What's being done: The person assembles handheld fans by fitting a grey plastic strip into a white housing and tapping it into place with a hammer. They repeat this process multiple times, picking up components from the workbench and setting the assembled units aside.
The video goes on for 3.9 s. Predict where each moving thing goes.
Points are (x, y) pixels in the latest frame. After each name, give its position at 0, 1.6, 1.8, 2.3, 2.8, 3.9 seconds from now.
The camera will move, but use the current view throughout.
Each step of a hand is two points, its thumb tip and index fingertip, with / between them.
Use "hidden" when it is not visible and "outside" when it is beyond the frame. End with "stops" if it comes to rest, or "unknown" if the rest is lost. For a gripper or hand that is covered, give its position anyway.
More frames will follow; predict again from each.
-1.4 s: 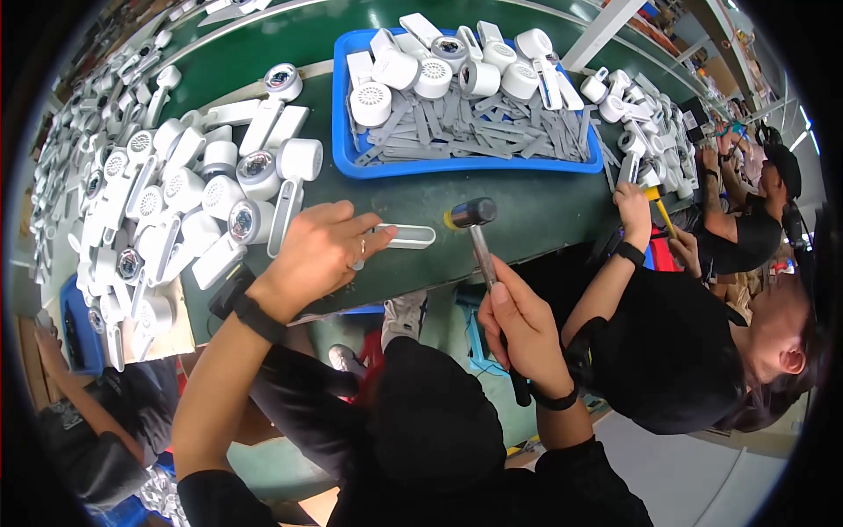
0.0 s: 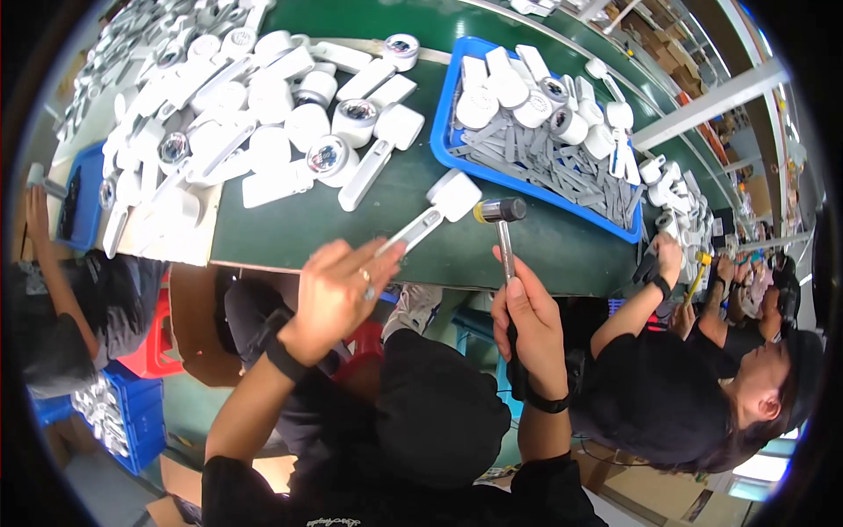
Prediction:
hammer with black and yellow head: (507, 257) (508, 225) (512, 226) (487, 232) (505, 223) (513, 223)
white handheld fan: (432, 216) (168, 17) hidden hidden hidden hidden
white handheld fan: (476, 96) (476, 96) (476, 96) (476, 96) (476, 90) (436, 220)
left hand: (389, 275)/(398, 244) (153, 27)/(148, 23) (147, 40)/(137, 43) (208, 17)/(215, 27) (488, 128)/(456, 90) (388, 221)/(384, 189)
right hand: (515, 281)/(497, 253) (510, 244)/(498, 223) (513, 247)/(498, 229) (480, 255)/(477, 235) (494, 241)/(489, 238) (473, 252)/(499, 248)

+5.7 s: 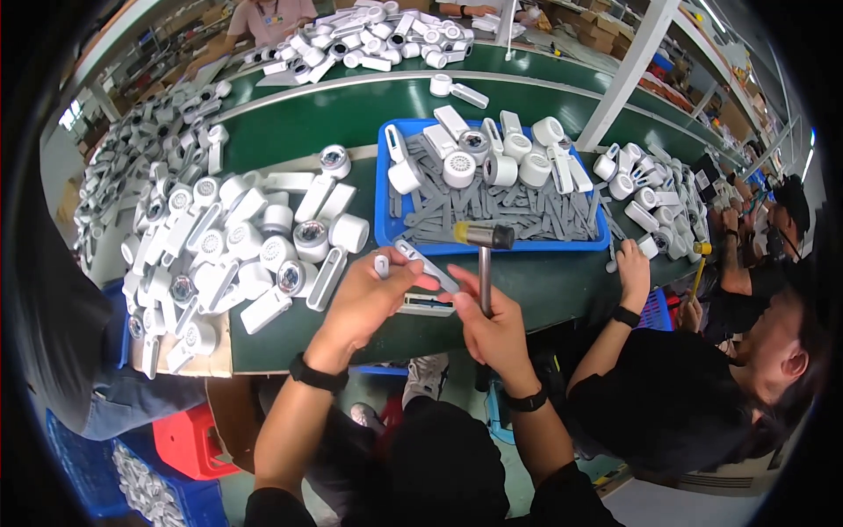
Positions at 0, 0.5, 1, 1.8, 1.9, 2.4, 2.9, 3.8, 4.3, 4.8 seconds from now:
hammer with black and yellow head: (485, 279) (473, 277) (463, 271) (461, 278) (461, 278) (487, 311) (478, 328) (497, 328) (443, 316) (431, 317)
white handheld fan: (411, 303) (382, 307) (381, 301) (390, 294) (396, 296) (412, 301) (415, 301) (383, 304) stops
grey plastic strip: (427, 266) (419, 303) (418, 302) (417, 301) (419, 303) (430, 306) (432, 305) (374, 321) (378, 314) (376, 313)
grey plastic strip: (382, 266) (380, 315) (386, 328) (377, 330) (379, 327) (395, 331) (393, 331) (351, 339) (351, 360) (347, 359)
left hand: (416, 264)/(411, 269) (398, 317)/(390, 296) (397, 314)/(397, 289) (391, 313)/(395, 289) (396, 313)/(402, 289) (405, 317)/(422, 301) (405, 317)/(421, 302) (363, 343)/(377, 326) (361, 342)/(365, 321) (358, 342)/(364, 318)
right hand: (462, 295)/(452, 279) (448, 299)/(445, 294) (443, 297)/(442, 295) (443, 295)/(436, 299) (443, 296)/(437, 300) (497, 320)/(474, 318) (482, 347)/(466, 336) (502, 347)/(483, 339) (446, 339)/(438, 311) (437, 339)/(432, 308)

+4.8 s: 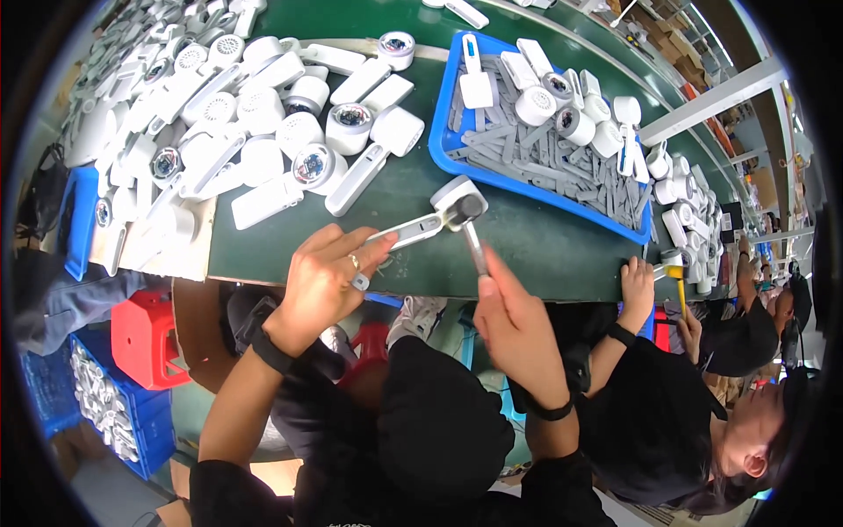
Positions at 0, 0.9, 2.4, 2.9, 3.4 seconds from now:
hammer with black and yellow head: (478, 256) (489, 255) (509, 258) (503, 268) (523, 222)
grey plastic strip: (360, 282) (356, 283) hidden (434, 282) (461, 230)
left hand: (375, 263)/(396, 236) (369, 261)/(392, 234) (445, 281)/(431, 281) (406, 226)/(472, 216) (432, 236)/(441, 192)
right hand: (481, 284)/(479, 244) (493, 287)/(492, 242) (472, 278)/(477, 259) (469, 295)/(460, 274) (494, 236)/(486, 226)

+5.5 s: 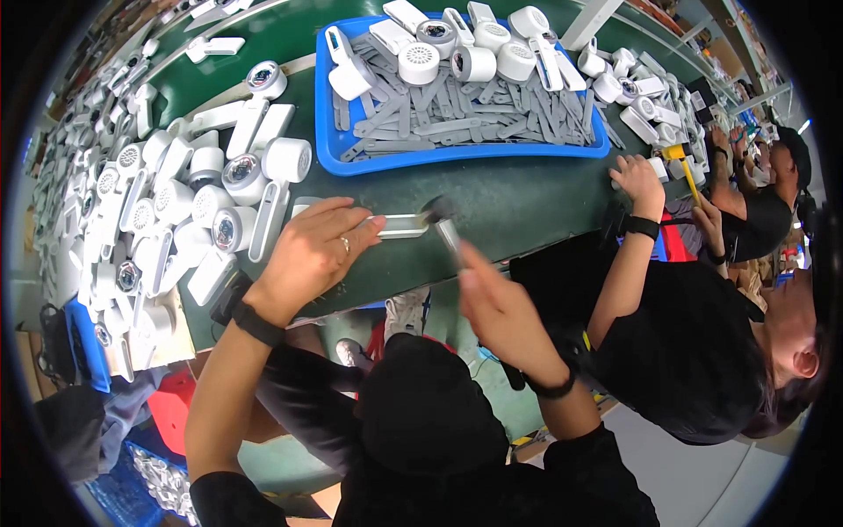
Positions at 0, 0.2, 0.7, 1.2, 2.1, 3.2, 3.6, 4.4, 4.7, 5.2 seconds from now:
hammer with black and yellow head: (453, 246) (444, 249) (481, 245) (419, 241) (392, 244) (470, 189) (462, 169) (447, 200) (470, 188) (463, 182)
white handheld fan: (377, 225) (373, 227) (366, 228) (362, 230) (362, 225) (364, 234) (195, 126) hidden hidden hidden
grey plastic strip: (398, 225) (394, 227) (345, 230) (334, 235) (338, 230) (330, 246) (161, 163) hidden hidden hidden
left hand: (369, 242)/(378, 224) (369, 245)/(379, 224) (329, 272)/(349, 263) (317, 258)/(318, 242) (312, 260)/(322, 239) (323, 266)/(267, 214) (154, 184)/(119, 142) (96, 147)/(87, 138) (256, 91)/(251, 67) (328, 130)/(343, 78)
right hand: (461, 279)/(453, 242) (462, 279)/(454, 241) (494, 276)/(477, 234) (428, 278)/(413, 225) (403, 277)/(397, 228) (477, 228)/(470, 178) (480, 194)/(473, 161) (457, 222)/(446, 187) (456, 219)/(453, 186) (453, 208)/(448, 182)

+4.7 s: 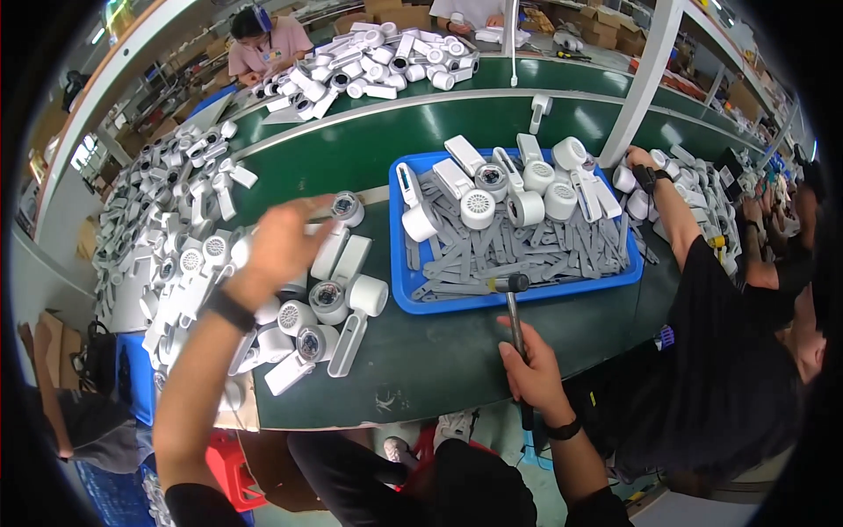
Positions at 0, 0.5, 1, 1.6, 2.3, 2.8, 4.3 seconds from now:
hammer with black and yellow head: (515, 321) (509, 317) (528, 309) (519, 309) (515, 312) (514, 308) (552, 302)
white handheld fan: (416, 209) (409, 213) (416, 369) (409, 361) stops
left hand: (329, 222)/(323, 195) (394, 268)/(407, 223) (368, 392)/(401, 386) (408, 248)/(409, 242) (409, 284)/(413, 268) (403, 270)/(410, 268) (423, 279)/(417, 277)
right hand: (501, 349)/(500, 318) (499, 340)/(496, 317) (512, 330)/(509, 318) (503, 335)/(503, 324) (501, 338)/(501, 327) (501, 333)/(501, 323) (528, 316)/(524, 319)

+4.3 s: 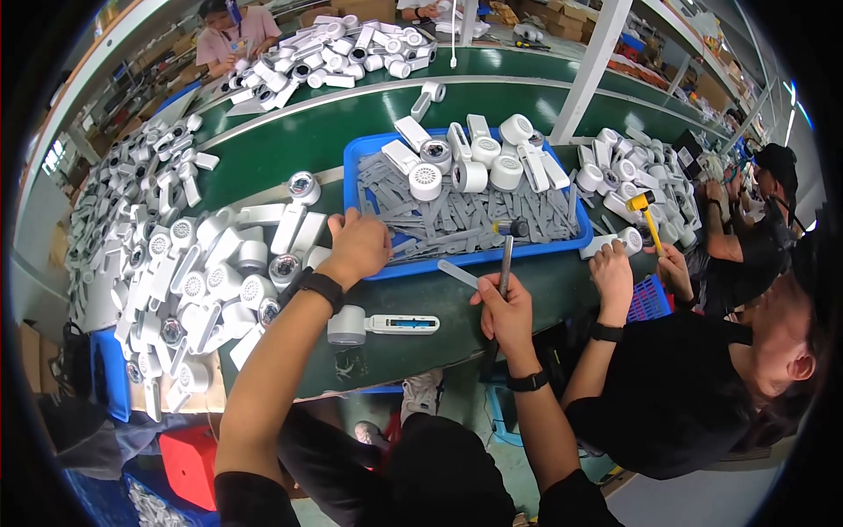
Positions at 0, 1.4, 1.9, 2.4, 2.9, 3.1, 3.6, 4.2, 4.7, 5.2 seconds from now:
hammer with black and yellow head: (506, 267) (421, 319) (470, 306) (453, 290) (446, 289) (442, 291) (443, 296) (473, 323) (464, 340) (485, 341)
white handheld fan: (371, 324) (371, 324) (371, 324) (373, 324) (385, 322) (386, 324) (382, 324) (400, 324) (398, 322) (380, 321)
grey plastic strip: (460, 274) (391, 353) (411, 357) (406, 321) (403, 322) (406, 324) (403, 324) (416, 323) (414, 321) (393, 371)
grey plastic strip: hidden (398, 404) (400, 398) (338, 335) (366, 347) (378, 350) (364, 351) (382, 353) (377, 351) (362, 361)
left hand: (384, 252)/(378, 250) (403, 352)/(405, 330) (387, 376)/(394, 362) (347, 319)/(344, 295) (379, 336)/(376, 310) (380, 335)/(377, 316) (377, 337)/(378, 314) (394, 338)/(406, 321) (392, 337)/(402, 319) (378, 352)/(396, 347)
right hand: (483, 281)/(479, 284) (395, 363)/(393, 335) (435, 341)/(433, 330) (435, 315)/(433, 310) (431, 318)/(431, 318) (429, 319)/(428, 313) (428, 316)/(422, 318) (478, 338)/(464, 317) (467, 365)/(460, 339) (489, 362)/(475, 339)

